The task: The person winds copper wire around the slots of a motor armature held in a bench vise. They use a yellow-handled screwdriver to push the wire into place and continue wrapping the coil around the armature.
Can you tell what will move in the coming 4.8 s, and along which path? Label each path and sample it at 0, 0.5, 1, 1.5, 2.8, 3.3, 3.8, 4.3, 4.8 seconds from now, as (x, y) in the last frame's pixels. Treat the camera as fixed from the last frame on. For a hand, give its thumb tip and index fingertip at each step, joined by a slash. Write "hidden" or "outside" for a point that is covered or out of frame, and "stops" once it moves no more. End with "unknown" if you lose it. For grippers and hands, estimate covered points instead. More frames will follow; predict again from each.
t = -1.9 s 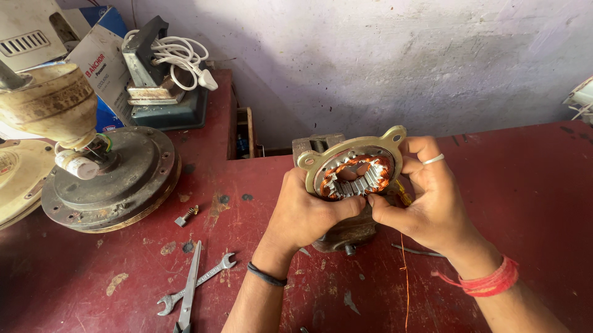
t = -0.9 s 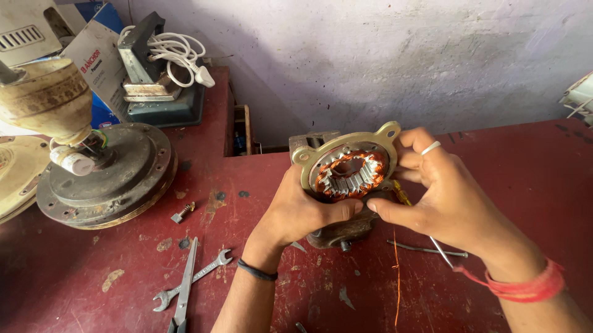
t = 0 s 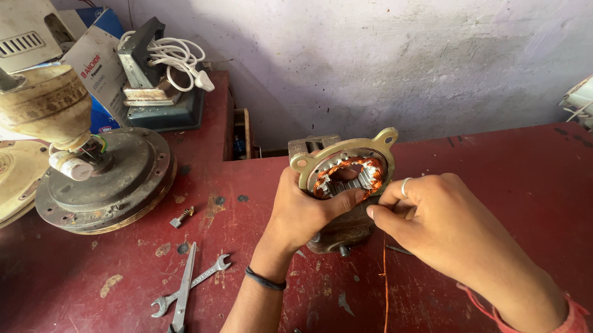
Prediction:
loose strand of copper wire: (385, 264) (399, 265) (430, 271) (444, 261) (460, 266) (446, 283) (423, 298) (404, 256) (390, 256)
left hand: (363, 196)/(355, 161) (371, 197)/(360, 157) (371, 196)/(360, 160) (370, 195)/(360, 161) (371, 193)/(360, 161) (372, 195)/(363, 161) (374, 199)/(360, 159) (373, 206)/(362, 162) (361, 198)/(360, 170)
right hand: (373, 213)/(384, 214) (374, 216)/(382, 214) (416, 271)/(420, 260) (437, 274)/(421, 253) (438, 242)/(426, 221) (415, 260)/(406, 244) (411, 277)/(398, 266) (392, 213)/(386, 201) (374, 192)/(373, 179)

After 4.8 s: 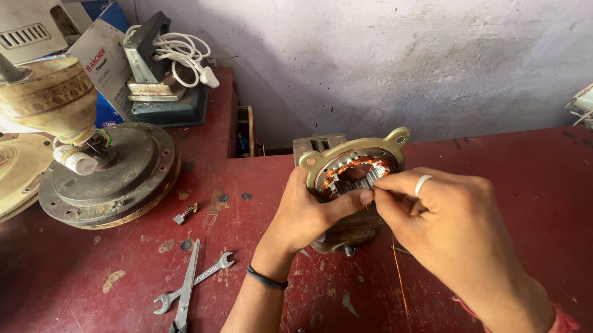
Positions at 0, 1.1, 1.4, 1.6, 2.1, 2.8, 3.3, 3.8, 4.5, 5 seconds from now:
loose strand of copper wire: (396, 259) (373, 262) (373, 262) (373, 262) (373, 260) (373, 261) (372, 260) (392, 263) (398, 264) (402, 263)
left hand: (366, 199)/(365, 170) (358, 187)/(359, 187) (355, 188)/(357, 182) (353, 186)/(357, 179) (357, 189)/(359, 178) (356, 187)/(360, 177) (358, 187)/(359, 174) (362, 195)/(358, 176) (366, 209)/(364, 178) (367, 205)/(366, 175)
right hand: (380, 193)/(380, 180) (360, 221)/(367, 212) (375, 223)/(375, 209) (381, 222)/(378, 210) (376, 204)/(378, 195) (380, 205)/(387, 209) (366, 221)/(377, 227) (374, 213)/(368, 207) (381, 205)/(376, 190) (380, 205)/(378, 189)

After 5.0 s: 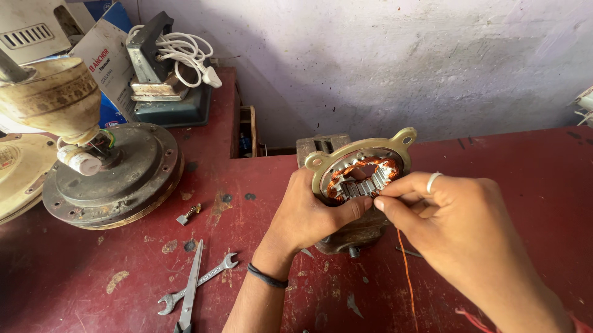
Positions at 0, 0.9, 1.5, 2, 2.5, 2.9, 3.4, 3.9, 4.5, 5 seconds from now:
loose strand of copper wire: (406, 263) (405, 262) (389, 262) (400, 263) (420, 267) (405, 264) (402, 259) (405, 261) (412, 265) (400, 260)
left hand: (370, 205)/(369, 174) (369, 212)/(366, 185) (365, 208)/(372, 172) (376, 208)/(372, 173) (372, 210)/(371, 176) (374, 220)/(373, 173) (365, 205)/(361, 182) (359, 193)/(347, 148) (371, 188)/(362, 156) (369, 192)/(362, 161)
right hand: (384, 204)/(382, 188) (388, 203)/(409, 201) (371, 176)/(398, 158) (385, 210)/(410, 195) (401, 214)/(409, 211) (378, 198)/(390, 205) (384, 206)/(387, 214) (388, 210)/(390, 199) (386, 206)/(387, 190) (387, 204)/(383, 191)

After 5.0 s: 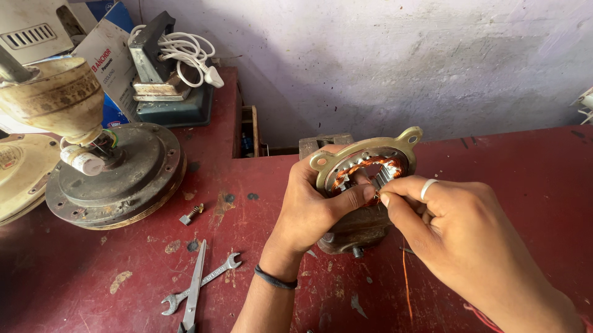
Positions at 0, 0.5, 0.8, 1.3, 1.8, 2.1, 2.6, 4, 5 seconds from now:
loose strand of copper wire: (404, 261) (409, 265) (409, 264) (423, 270) (420, 264) (410, 262) (407, 258) (408, 267) (412, 266)
left hand: (372, 192)/(366, 161) (372, 189)/(363, 156) (373, 189)/(365, 158) (374, 188)/(367, 159) (376, 185)/(364, 158) (362, 191)/(361, 175) (354, 191)/(364, 179) (375, 211)/(375, 178) (372, 207)/(369, 171)
right hand: (391, 205)/(387, 192) (391, 208)/(386, 193) (391, 212)/(388, 206) (394, 203)/(387, 209) (393, 203)/(391, 199) (389, 193)/(395, 188) (387, 195)/(393, 185) (384, 199)/(394, 196) (386, 205)/(398, 207)

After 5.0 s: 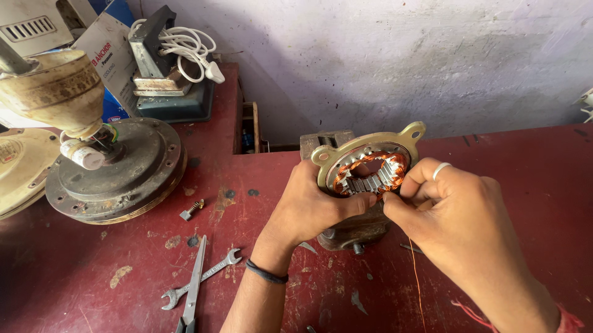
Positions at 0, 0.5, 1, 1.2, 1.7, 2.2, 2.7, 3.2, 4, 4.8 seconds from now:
right hand: (388, 199)/(400, 201) (389, 202)/(393, 214) (393, 197)/(399, 211) (394, 198)/(398, 210) (394, 202)/(415, 203) (385, 198)/(389, 167) (385, 193)/(387, 155) (386, 197)/(383, 156) (389, 193)/(393, 151) (399, 207)/(402, 212)

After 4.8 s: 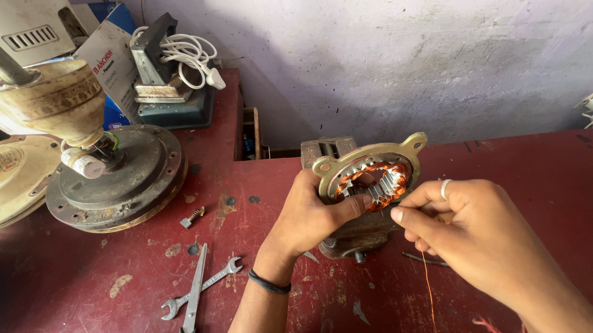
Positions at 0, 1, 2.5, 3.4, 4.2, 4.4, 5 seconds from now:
loose strand of copper wire: (425, 266) (423, 270) (404, 261) (406, 265) (410, 260) stops
left hand: (368, 203)/(371, 176) (375, 211)/(372, 170) (376, 213)/(374, 182) (374, 213)/(373, 180) (375, 210)/(374, 182) (374, 209)/(375, 178) (375, 215)/(372, 177)
right hand: (400, 216)/(404, 222) (388, 206)/(388, 209) (387, 202)/(395, 217) (396, 203)/(399, 217) (393, 202)/(412, 146) (390, 202)/(414, 156) (390, 202)/(407, 158)

